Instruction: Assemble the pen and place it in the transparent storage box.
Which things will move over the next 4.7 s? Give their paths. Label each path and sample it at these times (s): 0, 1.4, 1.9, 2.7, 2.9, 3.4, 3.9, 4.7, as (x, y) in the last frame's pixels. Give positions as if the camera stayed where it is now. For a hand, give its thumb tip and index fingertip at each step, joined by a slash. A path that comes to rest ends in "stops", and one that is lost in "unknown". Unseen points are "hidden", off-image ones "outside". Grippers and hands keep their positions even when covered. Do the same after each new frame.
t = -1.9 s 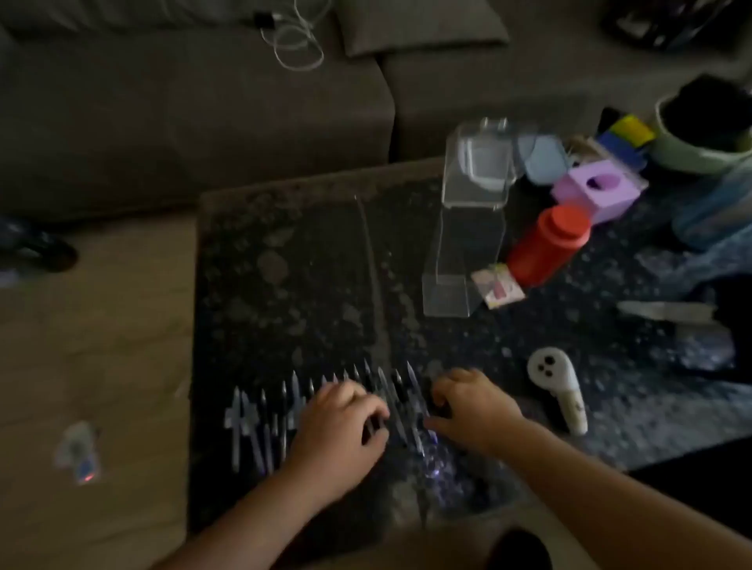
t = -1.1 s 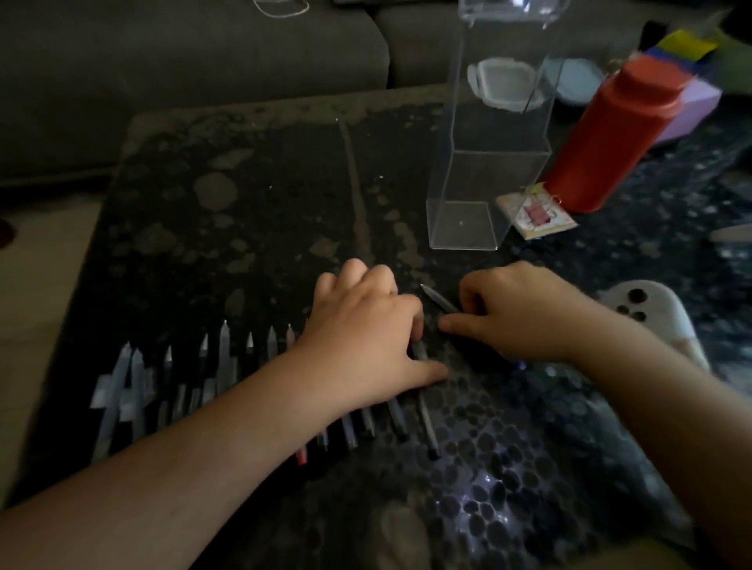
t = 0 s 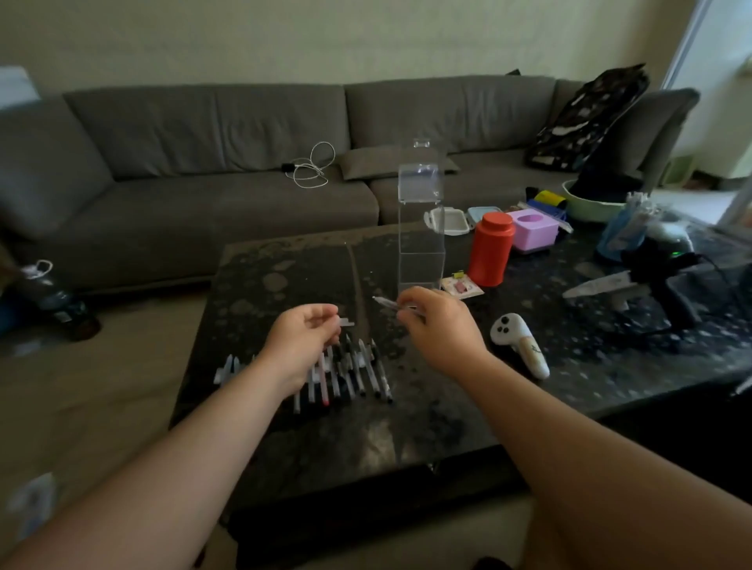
clear pen with blue end: (397, 307) (381, 299) (385, 302) (404, 280) (418, 230) (401, 254) (412, 269) (412, 269)
black grip pen: (382, 371) (382, 371) (382, 371) (382, 371) (382, 371) (382, 371) (382, 371) (413, 373)
clear pen cap: (345, 322) (353, 304) (359, 304) (390, 274) (424, 204) (410, 232) (432, 255) (432, 255)
left hand: (335, 319)/(337, 309) (344, 306)/(346, 295) (348, 307)/(352, 300) (372, 298)/(372, 281) (371, 320)/(377, 306) (358, 316)/(368, 307) (357, 323)/(367, 318) (379, 349)/(366, 334)
right hand: (400, 309)/(396, 304) (372, 301)/(372, 296) (372, 304)/(372, 302) (395, 282)/(394, 279) (421, 217)/(419, 210) (405, 238)/(401, 220) (411, 257)/(406, 229) (384, 362)/(401, 350)

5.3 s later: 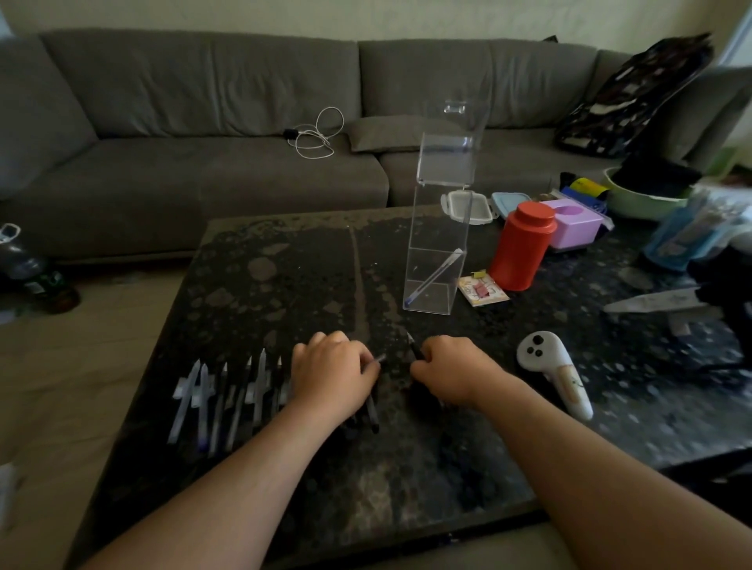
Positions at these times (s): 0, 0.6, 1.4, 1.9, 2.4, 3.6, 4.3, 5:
black grip pen: (421, 357) (411, 321) (402, 319) (387, 318) (381, 324) (420, 248) (409, 271) (409, 271)
clear pen with black end: (366, 393) (366, 393) (366, 393) (366, 393) (366, 393) (366, 393) (366, 393) (392, 379)
black clip pen cap: (378, 358) (357, 320) (368, 318) (354, 315) (351, 321) (434, 227) (412, 250) (412, 250)
left hand: (380, 353)/(369, 353) (347, 322)/(351, 314) (352, 309)/(359, 308) (334, 305)/(347, 307) (335, 315)/(348, 312) (353, 346)/(367, 337) (347, 351)/(354, 345) (386, 380)/(372, 361)
right hand: (412, 364)/(421, 370) (406, 320)/(409, 317) (388, 321)/(390, 313) (371, 316)/(372, 310) (368, 321)/(368, 321) (435, 233)/(439, 209) (422, 265)/(413, 229) (379, 384)/(404, 372)

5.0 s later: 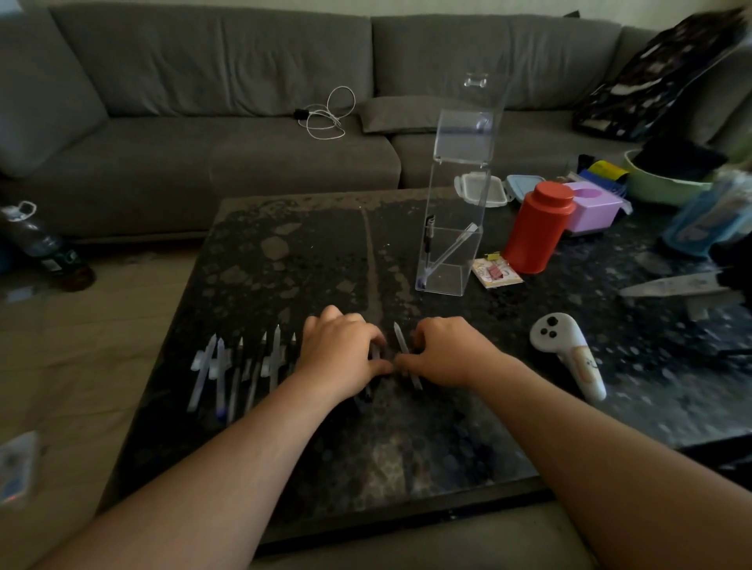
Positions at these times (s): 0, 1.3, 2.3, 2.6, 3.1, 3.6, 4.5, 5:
clear pen with black end: (407, 354) (406, 299) (402, 297) (399, 297) (396, 251) (441, 212) (430, 271) (430, 271)
clear pen cap: hidden (376, 297) (370, 293) (371, 294) (388, 242) (464, 189) (431, 254) (431, 254)
tall transparent storage box: (454, 206) (454, 206) (454, 206) (454, 206) (454, 206) (454, 206) (452, 223) (452, 223)
left hand: (398, 357)/(384, 339) (355, 299)/(365, 291) (352, 291)/(360, 292) (352, 293)/(361, 290) (362, 283)/(360, 270) (362, 319)/(372, 309) (356, 320)/(367, 316) (352, 326)/(357, 323)
right hand: (392, 361)/(417, 350) (406, 299)/(394, 287) (394, 296)/(398, 296) (393, 295)/(397, 295) (395, 254)/(382, 229) (468, 189)/(470, 178) (456, 255)/(437, 228) (392, 297)/(389, 292)

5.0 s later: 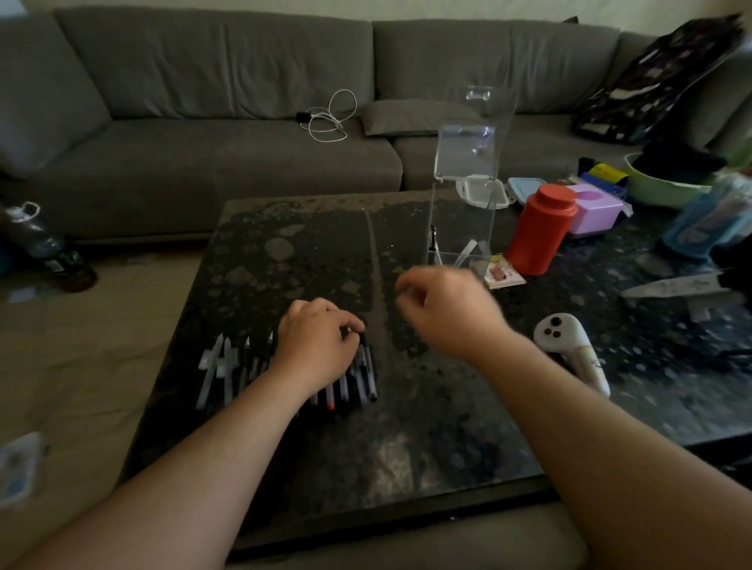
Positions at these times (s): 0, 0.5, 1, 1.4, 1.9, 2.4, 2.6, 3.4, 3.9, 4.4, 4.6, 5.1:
black grip pen: (370, 369) (390, 355) (406, 352) (413, 318) (410, 304) (406, 308) (405, 303) (398, 302) (388, 306) (491, 202) (463, 247) (439, 265)
black clip pen cap: hidden hidden (368, 321) (355, 307) (347, 295) (361, 302) (367, 301) (364, 300) (371, 302) (529, 171) (475, 219) (438, 239)
left hand: (358, 325)/(363, 323) (386, 354)/(370, 342) (376, 321)/(364, 323) (360, 306)/(355, 305) (337, 293)/(345, 284) (342, 291)/(358, 292) (349, 289)/(361, 293) (348, 292)/(354, 291) (362, 297)/(367, 293) (351, 297)/(361, 295) (342, 317)/(362, 313) (346, 334)/(350, 328)
right hand: (399, 296)/(396, 292) (381, 366)/(405, 349) (392, 349)/(413, 340) (411, 326)/(417, 328) (405, 303)/(404, 303) (395, 306)/(395, 306) (394, 306)/(394, 301) (389, 300)/(389, 296) (374, 308)/(360, 292) (518, 183)/(549, 157) (468, 231)/(476, 205) (459, 246)/(455, 210)

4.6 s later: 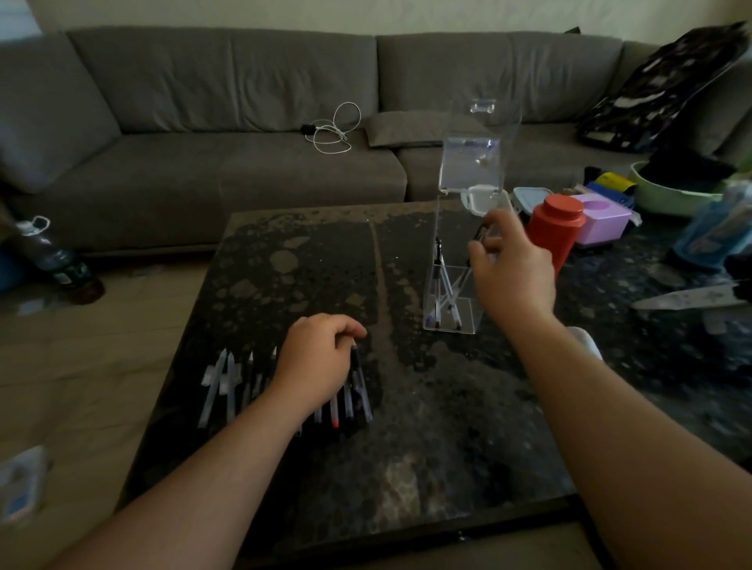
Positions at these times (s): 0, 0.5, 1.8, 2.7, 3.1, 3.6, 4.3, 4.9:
black grip pen: (470, 261) (445, 279) (445, 279) hidden hidden hidden hidden hidden
black grip pen: (362, 385) (362, 385) (411, 345) (412, 316) (404, 321) (404, 315) (387, 331) (458, 275)
black clip pen cap: (482, 233) (444, 252) (444, 252) hidden hidden hidden hidden hidden
black clip pen cap: hidden hidden hidden (360, 313) (366, 319) (372, 314) (371, 328) (453, 250)
left hand: (347, 332)/(367, 328) (351, 349)/(354, 343) (378, 382)/(366, 384) (352, 315)/(359, 301) (354, 320)/(359, 308) (353, 312)/(363, 303) (364, 325)/(369, 322) (373, 343)/(382, 330)
right hand: (474, 244)/(482, 218) (465, 260)/(461, 224) (405, 360)/(407, 333) (399, 309)/(394, 299) (389, 317)/(383, 307) (389, 313)/(388, 306) (374, 328)/(364, 322) (454, 255)/(451, 248)

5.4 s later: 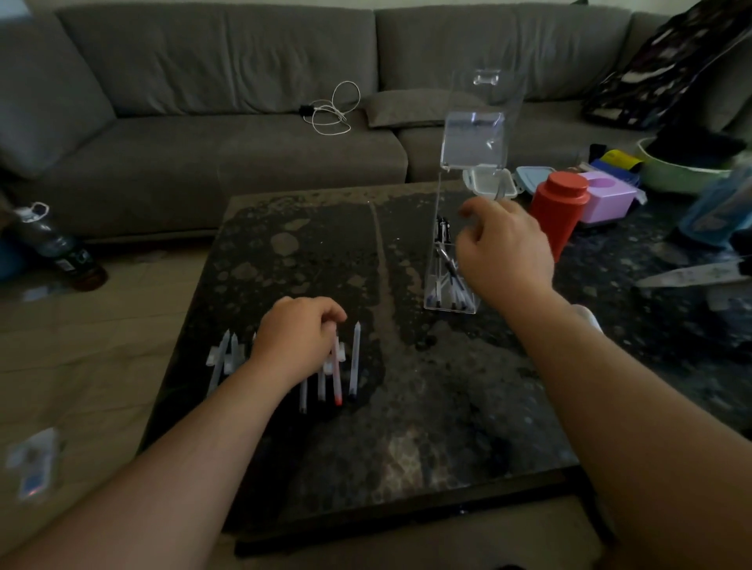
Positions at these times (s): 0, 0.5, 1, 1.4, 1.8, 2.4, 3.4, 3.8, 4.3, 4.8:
clear gel pen: (355, 358) (355, 358) (372, 344) (414, 330) (406, 304) (398, 310) (399, 308) (409, 287) (474, 246) (453, 259)
clear pen cap: hidden hidden (347, 344) (363, 319) (360, 305) (372, 311) (382, 307) (388, 279) (490, 206) (445, 230)
left hand: (332, 317)/(346, 312) (350, 345)/(339, 329) (356, 349)/(339, 348) (366, 323)/(361, 329) (351, 307)/(359, 305) (354, 304)/(366, 297) (366, 303)/(374, 295) (364, 297)/(368, 278) (357, 307)/(362, 289) (316, 315)/(334, 292)
right hand: (466, 223)/(461, 206) (361, 376)/(344, 348) (361, 370)/(360, 361) (414, 345)/(418, 331) (400, 303)/(392, 296) (389, 310)/(383, 309) (387, 305)/(402, 307) (406, 285)/(402, 289) (484, 215)/(487, 205) (473, 230)/(479, 183)

